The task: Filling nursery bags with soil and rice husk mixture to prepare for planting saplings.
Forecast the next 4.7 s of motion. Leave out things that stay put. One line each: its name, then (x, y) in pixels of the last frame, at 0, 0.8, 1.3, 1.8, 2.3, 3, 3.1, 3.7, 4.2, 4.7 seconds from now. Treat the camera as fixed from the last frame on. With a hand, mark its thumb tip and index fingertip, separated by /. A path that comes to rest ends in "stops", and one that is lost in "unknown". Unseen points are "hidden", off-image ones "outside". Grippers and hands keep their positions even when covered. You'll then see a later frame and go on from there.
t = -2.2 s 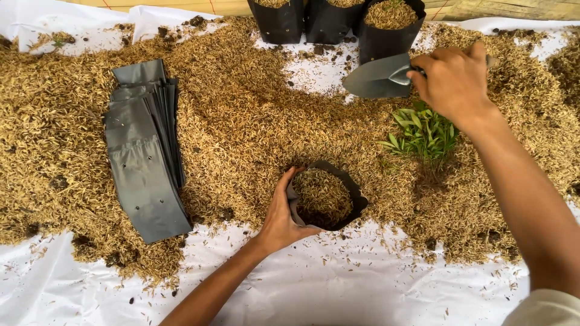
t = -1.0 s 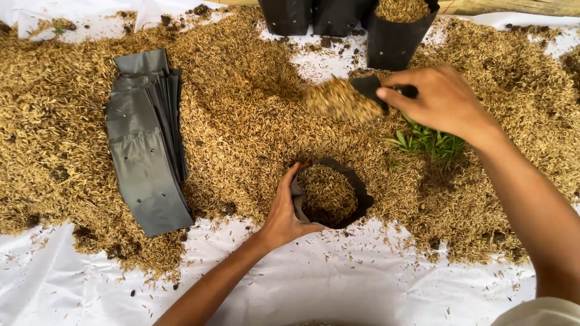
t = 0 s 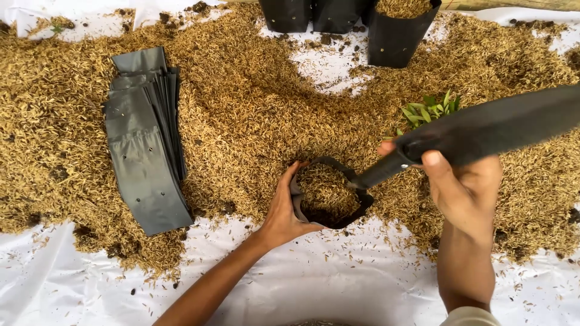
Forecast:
dark metal garden trowel: (462, 136) (389, 197) (396, 178) (374, 194) (358, 203) (382, 213) (396, 214) (385, 176) (373, 191) (385, 188)
right hand: (424, 155)/(425, 153) (375, 203)/(360, 191) (381, 184)/(372, 180) (363, 188)/(354, 183) (345, 205)/(339, 194) (377, 221)/(364, 207) (388, 222)/(375, 204) (372, 180)/(362, 171) (358, 185)/(347, 177) (373, 193)/(363, 175)

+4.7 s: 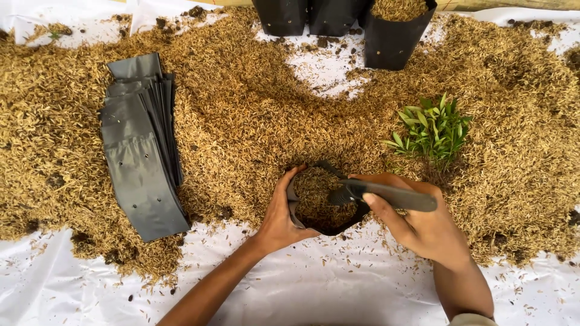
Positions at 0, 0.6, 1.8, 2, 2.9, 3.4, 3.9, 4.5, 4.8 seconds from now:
dark metal garden trowel: (381, 195) (356, 226) (400, 200) (373, 201) (338, 194) (353, 54) (293, 82) (329, 73) (351, 88)
left hand: (325, 234)/(294, 168) (320, 234)/(292, 167) (318, 234)/(294, 169) (317, 230)/(295, 171) stops
right hand: (368, 200)/(358, 182) (341, 229)/(338, 221) (376, 201)/(368, 184) (366, 200)/(353, 196) (323, 204)/(318, 187) (372, 62)/(377, 56) (304, 88)/(296, 83) (350, 65)/(350, 64) (374, 83)/(375, 84)

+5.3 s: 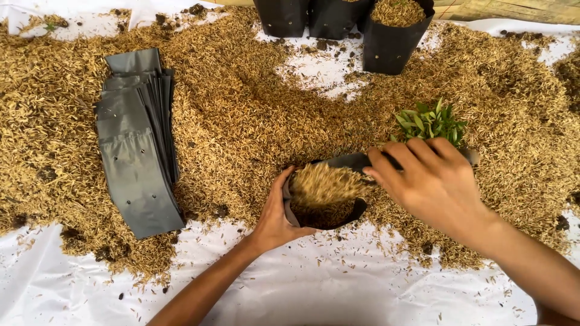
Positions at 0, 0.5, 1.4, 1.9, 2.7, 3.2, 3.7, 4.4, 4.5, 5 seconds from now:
dark metal garden trowel: (367, 168) (443, 172) (388, 201) (370, 188) (358, 207) (384, 191) (320, 170) (391, 86) (365, 90) (322, 88)
right hand: (374, 158)/(381, 147) (404, 177)/(419, 161) (373, 204)/(359, 190) (361, 184)/(352, 176) (344, 202)/(337, 199) (369, 195)/(351, 182) (329, 193)/(321, 166) (416, 82)/(404, 75) (382, 96)/(379, 88) (339, 88)/(338, 83)

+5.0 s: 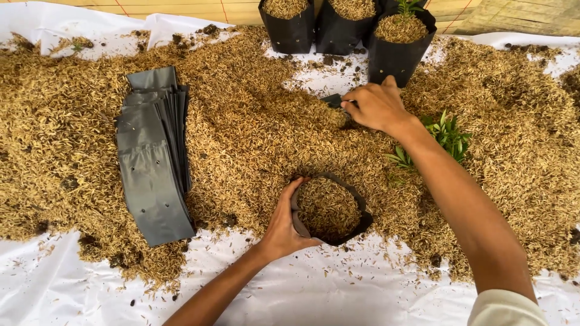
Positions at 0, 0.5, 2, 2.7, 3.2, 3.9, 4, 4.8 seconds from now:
dark metal garden trowel: (332, 103) (368, 105) (438, 166) (425, 208) (394, 198) (395, 228) (395, 217) (354, 201)
right hand: (347, 104)/(347, 98) (393, 101)/(394, 96) (387, 185)/(396, 174) (382, 200)/(375, 193) (361, 194)/(353, 189) (367, 219)/(365, 222) (372, 213)/(372, 217) (339, 194)/(334, 196)

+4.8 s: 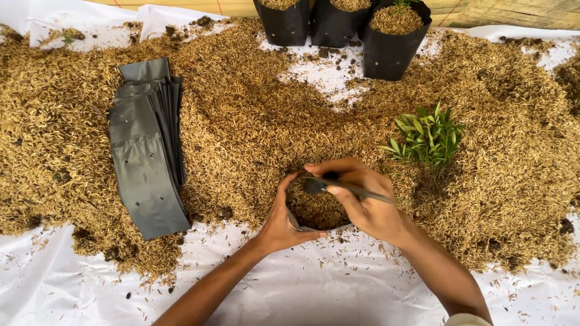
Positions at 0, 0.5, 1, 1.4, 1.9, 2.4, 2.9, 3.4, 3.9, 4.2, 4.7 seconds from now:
dark metal garden trowel: (346, 188) (338, 155) (305, 58) (275, 74) (307, 83) (352, 58) (324, 87) (382, 59) (275, 34) (253, 32) (251, 38)
right hand: (332, 183)/(326, 185) (319, 182)/(316, 155) (325, 72)/(324, 53) (294, 79)/(287, 70) (333, 79)/(321, 63) (388, 59)/(377, 44) (351, 89)/(334, 80) (416, 51)/(399, 35) (303, 60)/(293, 27) (280, 59)/(272, 42) (278, 58)/(268, 52)

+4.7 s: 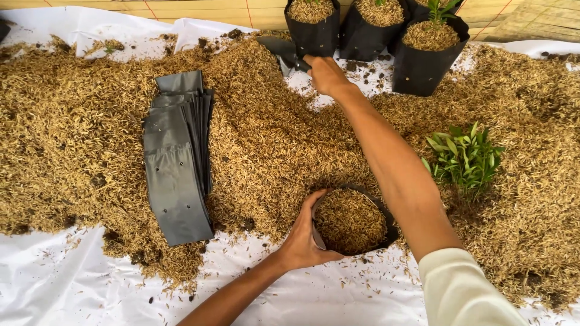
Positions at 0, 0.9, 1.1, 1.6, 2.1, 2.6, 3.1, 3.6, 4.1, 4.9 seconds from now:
dark metal garden trowel: (286, 53) (334, 94) (368, 93) (349, 69) (297, 97) (321, 94) (349, 68) (288, 79) (300, 94) (401, 89)
right hand: (311, 72)/(302, 66) (368, 90)/(349, 83) (418, 78)/(387, 72) (387, 77)/(374, 61) (322, 99)/(304, 97) (370, 90)/(349, 78) (398, 80)/(380, 61) (319, 81)/(304, 74) (326, 94)/(311, 91) (452, 89)/(434, 73)

